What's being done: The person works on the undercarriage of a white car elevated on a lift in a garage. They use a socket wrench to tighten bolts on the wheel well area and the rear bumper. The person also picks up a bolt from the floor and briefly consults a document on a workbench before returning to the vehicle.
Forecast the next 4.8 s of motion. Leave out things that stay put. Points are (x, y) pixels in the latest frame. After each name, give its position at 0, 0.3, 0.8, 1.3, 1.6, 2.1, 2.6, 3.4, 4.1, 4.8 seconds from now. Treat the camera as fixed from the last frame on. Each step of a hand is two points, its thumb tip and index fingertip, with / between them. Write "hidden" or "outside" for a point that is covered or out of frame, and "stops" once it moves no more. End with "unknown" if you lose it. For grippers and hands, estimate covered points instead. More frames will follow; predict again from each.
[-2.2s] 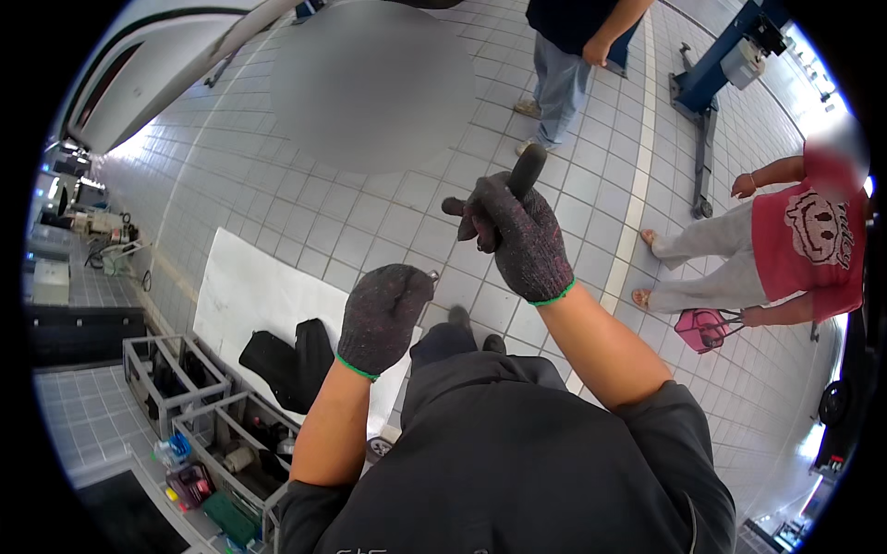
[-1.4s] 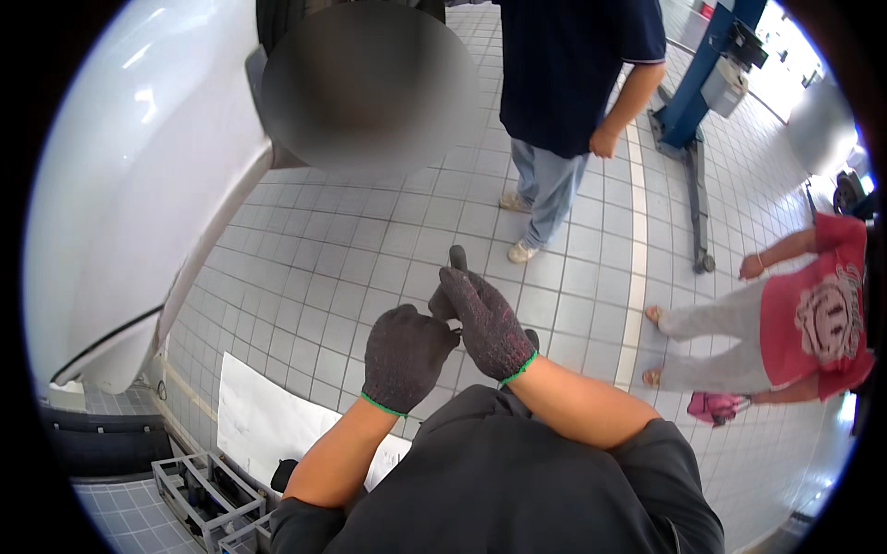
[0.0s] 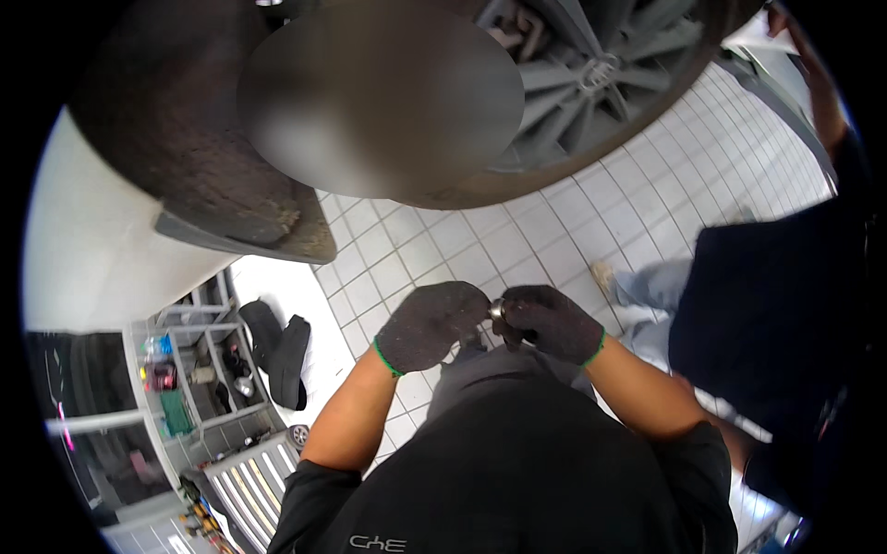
ratchet wrench with black handle: (504, 314) (505, 320) (444, 330) (391, 312) (346, 263) (318, 252) (307, 252) (299, 249) (294, 248) (305, 250)
small chrome socket with bit: (492, 310) (495, 318) (424, 313) (384, 308) (291, 221) (259, 200) (258, 199) (250, 200) (257, 199) (265, 198)
left hand: (479, 311)/(481, 313) (486, 325)/(487, 316) (423, 319)/(425, 315) (384, 323)/(383, 311) (314, 311)/(326, 283) (327, 314)/(342, 284) (324, 316)/(340, 286) (284, 335)/(270, 284) (244, 283)/(182, 268) (268, 261)/(203, 247)
right hand: (504, 306)/(498, 328) (499, 311)/(512, 342) (438, 314)/(440, 343) (402, 326)/(374, 288) (321, 227)/(304, 190) (288, 205)/(272, 164) (281, 203)/(266, 171) (263, 187)/(265, 209) (256, 176)/(262, 224) (274, 213)/(261, 210)

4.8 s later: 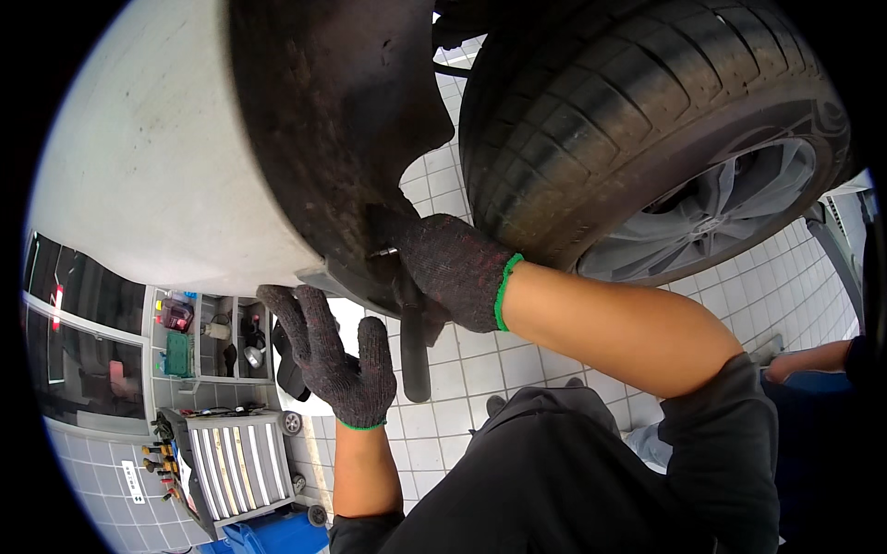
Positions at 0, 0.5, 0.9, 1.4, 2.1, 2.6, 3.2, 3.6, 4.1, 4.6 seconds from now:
ratchet wrench with black handle: (412, 321) (409, 322) (431, 322) (439, 315) (413, 279) (414, 268) (406, 244) (399, 251) (406, 252) (428, 310)
left hand: (367, 315)/(303, 281) (374, 317)/(310, 279) (371, 312)/(307, 278) (359, 325)/(319, 284) (457, 308)/(445, 301) (455, 351)/(434, 315) (440, 379)/(430, 358) (444, 386)/(432, 363) (437, 393)/(425, 373) (442, 390)/(433, 371)
right hand: (391, 276)/(371, 259) (383, 272)/(371, 262) (399, 262)/(379, 242) (379, 258)/(366, 227) (366, 249)/(384, 211) (412, 263)/(408, 238) (416, 252)/(385, 222) (396, 243)/(376, 222) (405, 260)/(400, 222) (400, 262)/(401, 256)

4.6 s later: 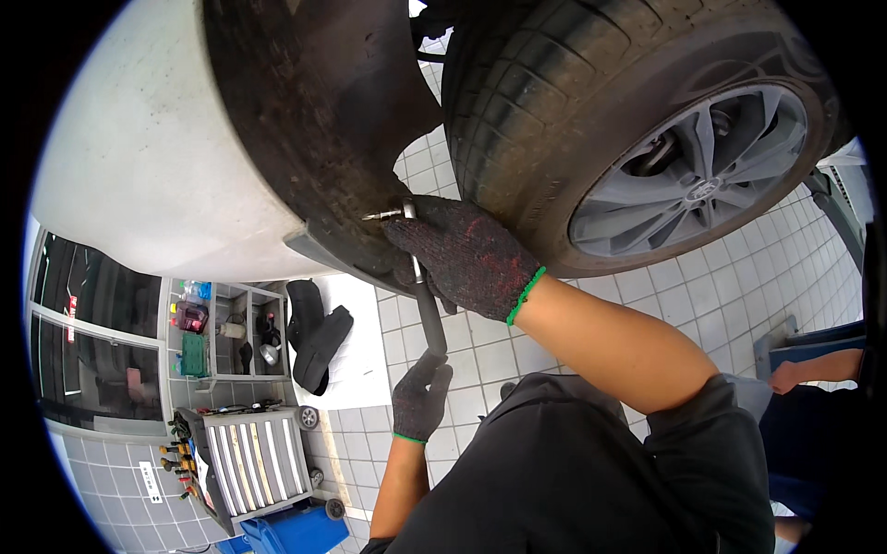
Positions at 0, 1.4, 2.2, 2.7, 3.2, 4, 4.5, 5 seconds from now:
ratchet wrench with black handle: (421, 281) (409, 288) (384, 178) (387, 170) (369, 206) (396, 221) (444, 247) (462, 372)
small chrome socket with bit: (385, 213) (376, 221) (367, 227) (373, 226) (369, 226) (375, 225) (418, 245) (442, 338)
left hand: (447, 369)/(438, 352) (455, 370)/(447, 350) (455, 371)/(446, 351) (453, 378)/(444, 359) (455, 373)/(446, 354) (452, 379)/(445, 362) (452, 384)/(439, 360) (485, 396)/(487, 386)
right hand: (391, 233)/(396, 231) (387, 255)/(388, 255) (393, 231)/(372, 206) (391, 223)/(384, 194) (393, 239)/(373, 198) (393, 259)/(371, 241) (437, 282)/(420, 270) (464, 362)/(455, 313)

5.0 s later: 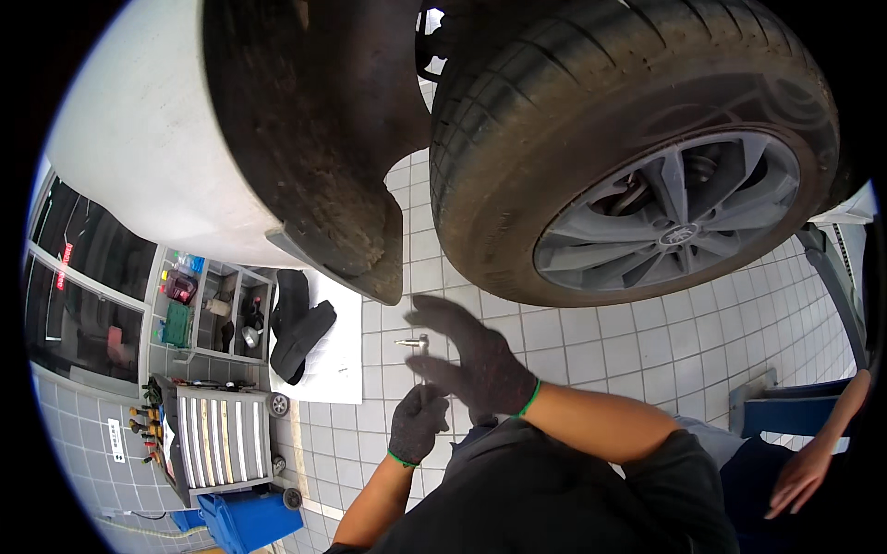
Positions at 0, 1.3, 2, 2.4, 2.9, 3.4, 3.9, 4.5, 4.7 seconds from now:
ratchet wrench with black handle: (424, 377) (410, 389) (400, 407) (421, 413) (414, 424) (383, 434) (388, 425) stops
small chrome socket with bit: (410, 342) (409, 362) (400, 396) (395, 338) (391, 241) (356, 231) (353, 228) hidden hidden
left hand: (443, 403)/(446, 394) (411, 420)/(415, 408) (402, 418)/(412, 406) (424, 409)/(431, 416) (410, 422)/(421, 428) (379, 429)/(388, 436) (386, 424)/(394, 429) stops
right hand: (417, 364)/(416, 318) (367, 216)/(372, 218) (406, 402)/(397, 387) (444, 407)/(436, 398) (383, 252)/(385, 242) (366, 234)/(366, 222) (363, 230)/(362, 232) (380, 221)/(369, 201) (414, 278)/(421, 323)

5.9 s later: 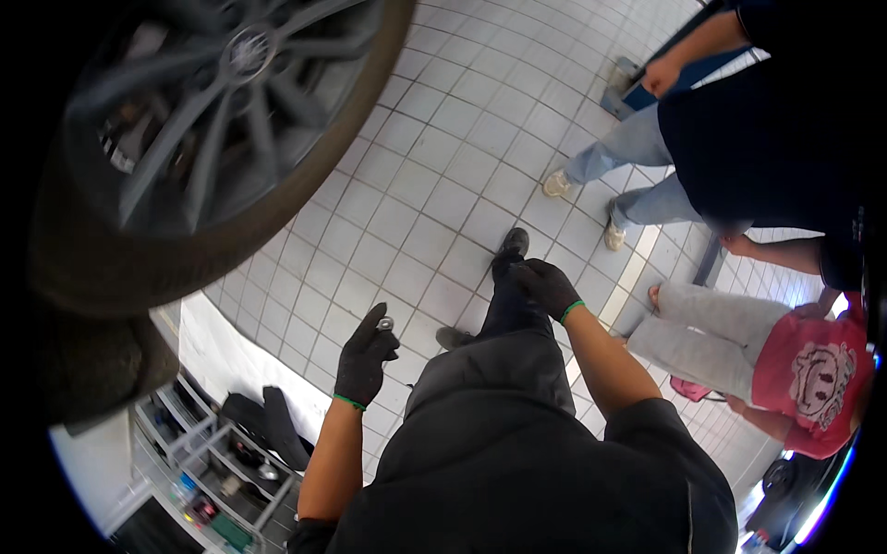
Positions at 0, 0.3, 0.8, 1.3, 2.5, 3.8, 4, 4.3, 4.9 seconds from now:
ratchet wrench with black handle: (384, 325) (445, 237) (422, 166) (433, 129) (554, 108) (290, 463) (275, 445) (272, 439) (261, 435)
left hand: (390, 339)/(385, 308) (458, 241)/(455, 230) (427, 167)/(421, 165) (431, 130)/(432, 124) (569, 110)/(568, 108) (284, 444)/(282, 435) (271, 424)/(269, 416) (265, 416)/(266, 407) (258, 414)/(258, 405)
right hand: (515, 271)/(516, 276) (539, 217)/(537, 223) (564, 188)/(560, 190) (552, 186)/(550, 188) (569, 108)/(548, 111) (109, 355)/(108, 337) (109, 359)/(110, 344) (110, 359)/(112, 348) (126, 360)/(118, 351)

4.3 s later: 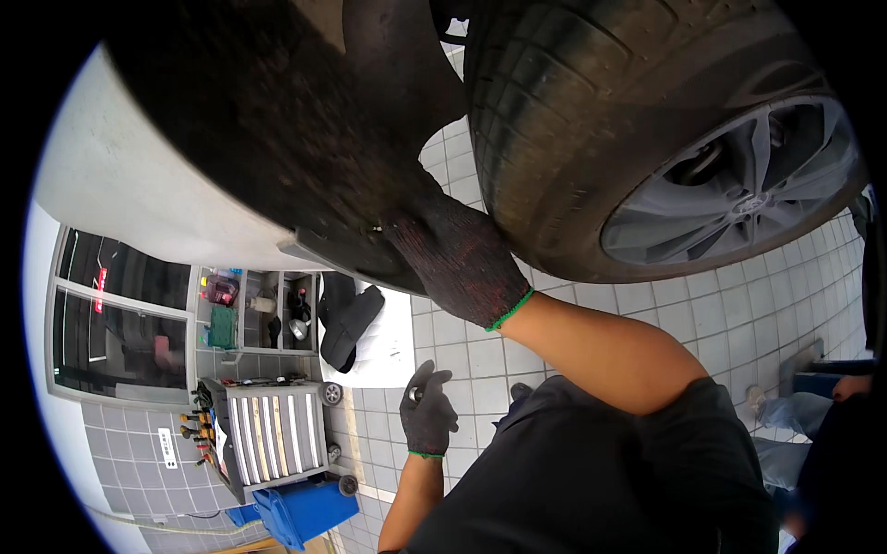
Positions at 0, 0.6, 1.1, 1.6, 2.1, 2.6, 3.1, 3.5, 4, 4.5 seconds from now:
ratchet wrench with black handle: (416, 395) (401, 377) (409, 376) (408, 382) stops
small chrome socket with bit: (383, 229) (379, 229) (377, 230) (378, 228) (379, 227) (381, 225) (399, 214) (402, 219) stops
right hand: (395, 224)/(397, 211) (401, 238)/(393, 214) (401, 247)/(386, 219) (385, 229)/(385, 213) (380, 236)/(376, 216) (384, 218)/(379, 200) (390, 236)/(380, 199) (387, 242)/(372, 208) (389, 251)/(374, 212) (380, 233)/(386, 215)

